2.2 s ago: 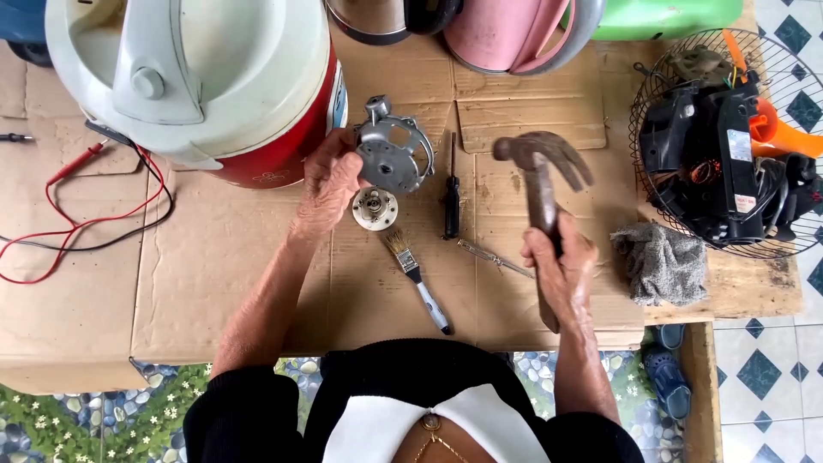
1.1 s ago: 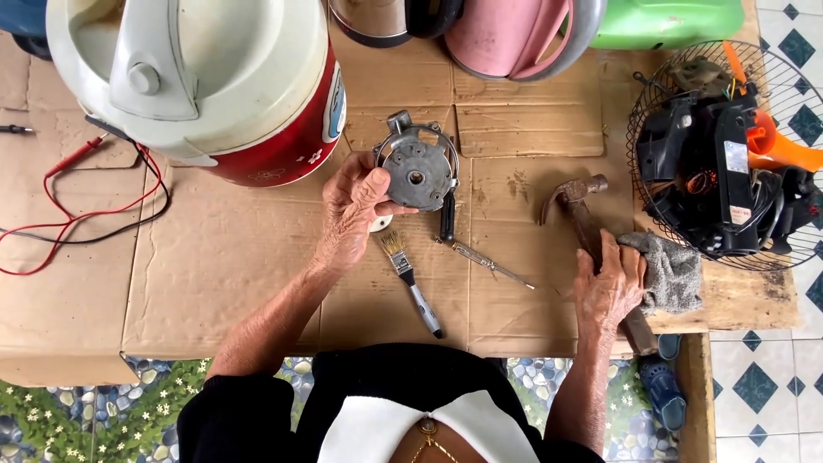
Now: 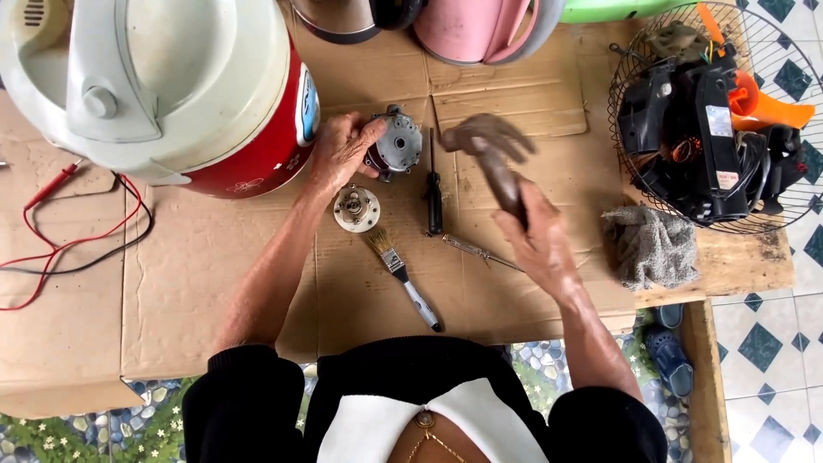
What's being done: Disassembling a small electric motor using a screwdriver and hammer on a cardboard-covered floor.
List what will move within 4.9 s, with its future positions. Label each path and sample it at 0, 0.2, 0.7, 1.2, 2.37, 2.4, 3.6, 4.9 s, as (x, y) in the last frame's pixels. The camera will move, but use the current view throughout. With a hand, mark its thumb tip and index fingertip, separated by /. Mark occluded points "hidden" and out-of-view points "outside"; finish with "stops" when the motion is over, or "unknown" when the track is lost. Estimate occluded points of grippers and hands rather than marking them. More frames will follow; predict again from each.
claw hammer with wooden handle: (504, 183) (462, 181) (458, 174) (454, 162) (456, 191) (454, 192) (458, 173) (461, 177)
left hand: (384, 124)/(377, 134) (368, 122)/(374, 133) (369, 125)/(376, 131) (372, 126)/(377, 131) (370, 121)/(375, 124) stops
right hand: (490, 211)/(500, 188) (458, 204)/(467, 169) (453, 199)/(462, 165) (449, 184)/(461, 150) (451, 210)/(458, 177) (448, 212)/(455, 178) (452, 195)/(460, 162) (459, 197)/(466, 164)

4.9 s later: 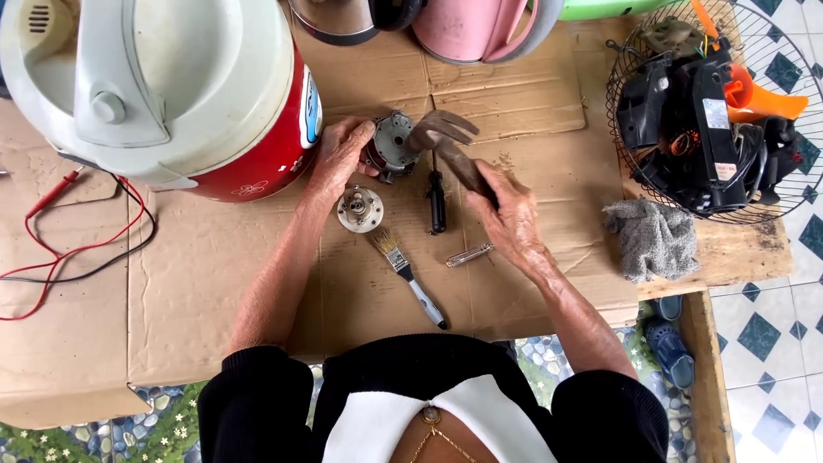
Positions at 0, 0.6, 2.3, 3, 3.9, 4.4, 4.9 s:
claw hammer with wooden handle: (468, 174) (618, 226) (589, 240) stops
grey metal motor housing: (391, 143) (395, 139) (352, 145) (360, 166) (356, 168) (344, 168) (341, 166)
round off-white plastic gearbox: (359, 208) (359, 208) (359, 208) (437, 129) (394, 163) (399, 158) (392, 159)
left hand: (371, 122)/(377, 125) (384, 126)/(379, 122) (329, 166)/(312, 136) (343, 176)/(332, 156) (332, 180)/(337, 170) (317, 190)/(318, 177) (325, 186)/(323, 170)
right hand: (466, 193)/(473, 160) (600, 227)/(615, 201) (392, 230)/(393, 210) (416, 148)/(427, 99) (388, 186)/(375, 145) (391, 180)/(387, 136) (382, 185)/(385, 136)

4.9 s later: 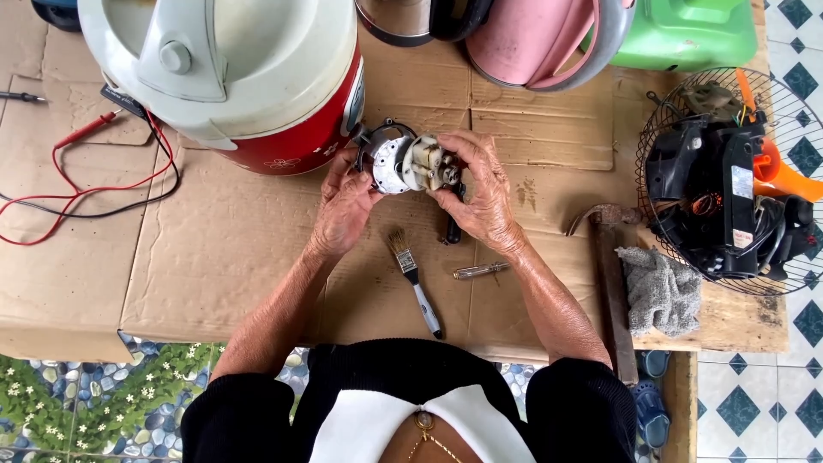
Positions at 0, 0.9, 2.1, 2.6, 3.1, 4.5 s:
round off-white plastic gearbox: (428, 163) (448, 159) (417, 174) (414, 173) (405, 172) (401, 171)
black-handled screwdriver: (454, 216) (454, 216) (454, 216) (454, 216) (454, 216) (469, 201)
left hand: (368, 172)/(368, 158) (372, 172)/(370, 161) (376, 176)/(375, 163) (374, 178)/(371, 165) (384, 181)/(373, 168) (383, 182)/(368, 170)
right hand: (423, 183)/(439, 136) (457, 150)/(452, 138) (431, 195)/(416, 151) (432, 198)/(419, 151) (436, 189)/(402, 157) (452, 225)/(468, 208)

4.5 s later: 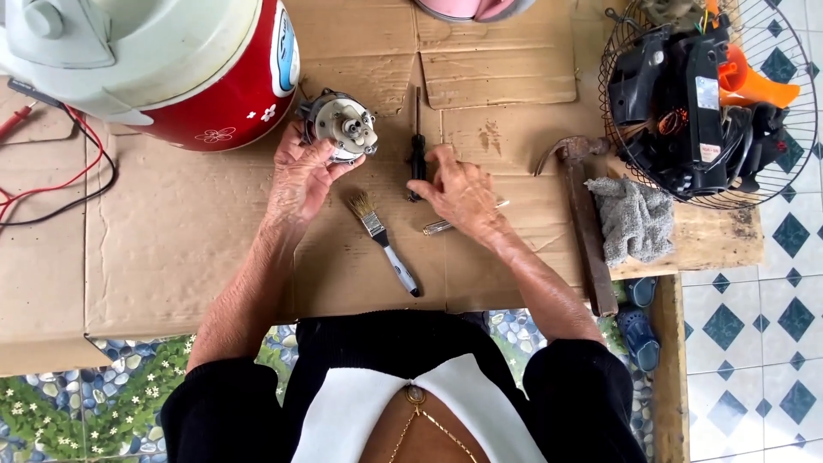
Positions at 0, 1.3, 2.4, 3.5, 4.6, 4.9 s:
grey metal motor housing: (332, 123) (343, 130) (353, 161) (350, 154) (354, 149) (348, 138)
round off-white plastic gearbox: (346, 127) (363, 140) (367, 164) (363, 155) (368, 147) (356, 136)
black-handled screwdriver: (418, 152) (426, 132) stops
left hand: (330, 141)/(312, 130) (346, 152)/(327, 135) (352, 159)/(340, 144) (348, 149)/(339, 139) (343, 157)/(344, 138) (331, 146)/(334, 129)
right hand: (415, 182)/(431, 161) (403, 150)/(409, 146) (359, 141)/(359, 143) (351, 126)/(356, 132) (358, 113)/(356, 110) (408, 113)/(419, 109)

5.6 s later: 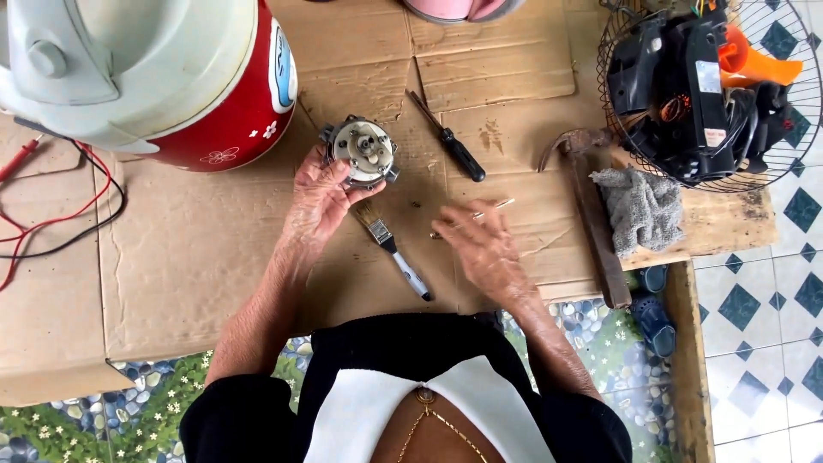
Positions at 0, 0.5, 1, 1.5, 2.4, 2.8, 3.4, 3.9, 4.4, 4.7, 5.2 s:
round off-white plastic gearbox: (364, 150) (381, 152) (376, 145) (378, 151) (380, 154) (382, 155) (388, 156) (382, 158) (384, 152) (382, 155) (377, 161)
clear tester screwdriver: (473, 217) (550, 131) (416, 122) (392, 131) (401, 146) (407, 135) (488, 130) (444, 143) (439, 130) (439, 139) (434, 138)
left hand: (344, 161)/(335, 152) (359, 168)/(354, 145) (361, 153)/(349, 145) (364, 156)/(350, 146) (366, 161)/(352, 148) (367, 163)/(354, 149) (369, 168)/(355, 155) (380, 167)/(356, 154) (384, 174)/(360, 157) (383, 171)/(361, 157) (382, 167)/(359, 152)
right hand: (459, 237)/(436, 223) (523, 120)/(547, 99) (364, 128)/(371, 92) (353, 137)/(351, 106) (355, 152)/(356, 125) (361, 138)/(364, 113) (417, 115)/(427, 92) (368, 143)/(376, 133) (376, 121)/(377, 116) (377, 140)/(368, 134) (378, 149)/(373, 142)

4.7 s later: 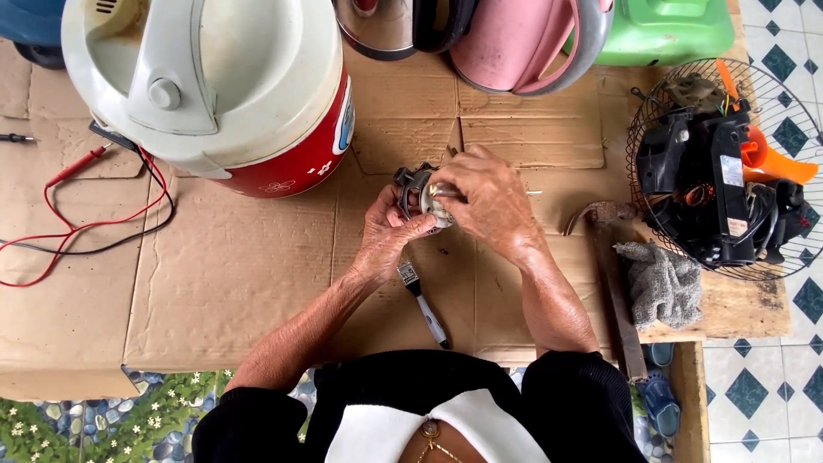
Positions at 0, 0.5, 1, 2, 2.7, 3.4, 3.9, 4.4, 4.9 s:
grey metal motor housing: (419, 195) (413, 196) (422, 207) (450, 223) (446, 218) (443, 213) stops
round off-white plastic gearbox: (440, 203) (431, 207) (447, 217) (465, 230) (462, 226) (456, 215) stops
clear tester screwdriver: (482, 192) (475, 190) (472, 168) (485, 164) (491, 170) (472, 146) (478, 163) (477, 175) (474, 183)
left hand: (436, 217)/(416, 202) (434, 213)/(413, 197) (431, 228)/(417, 202) (446, 233)/(441, 216) (442, 226)/(438, 210) (434, 221)/(434, 203) (430, 224)/(439, 199) (430, 224)/(429, 208) (429, 223)/(428, 209)
right hand: (440, 190)/(434, 184) (435, 197)/(433, 191) (430, 197)/(431, 184) (449, 215)/(453, 205) (449, 205)/(451, 193) (449, 163)/(443, 153) (468, 177)/(473, 147) (462, 181)/(465, 164) (459, 190)/(459, 175)

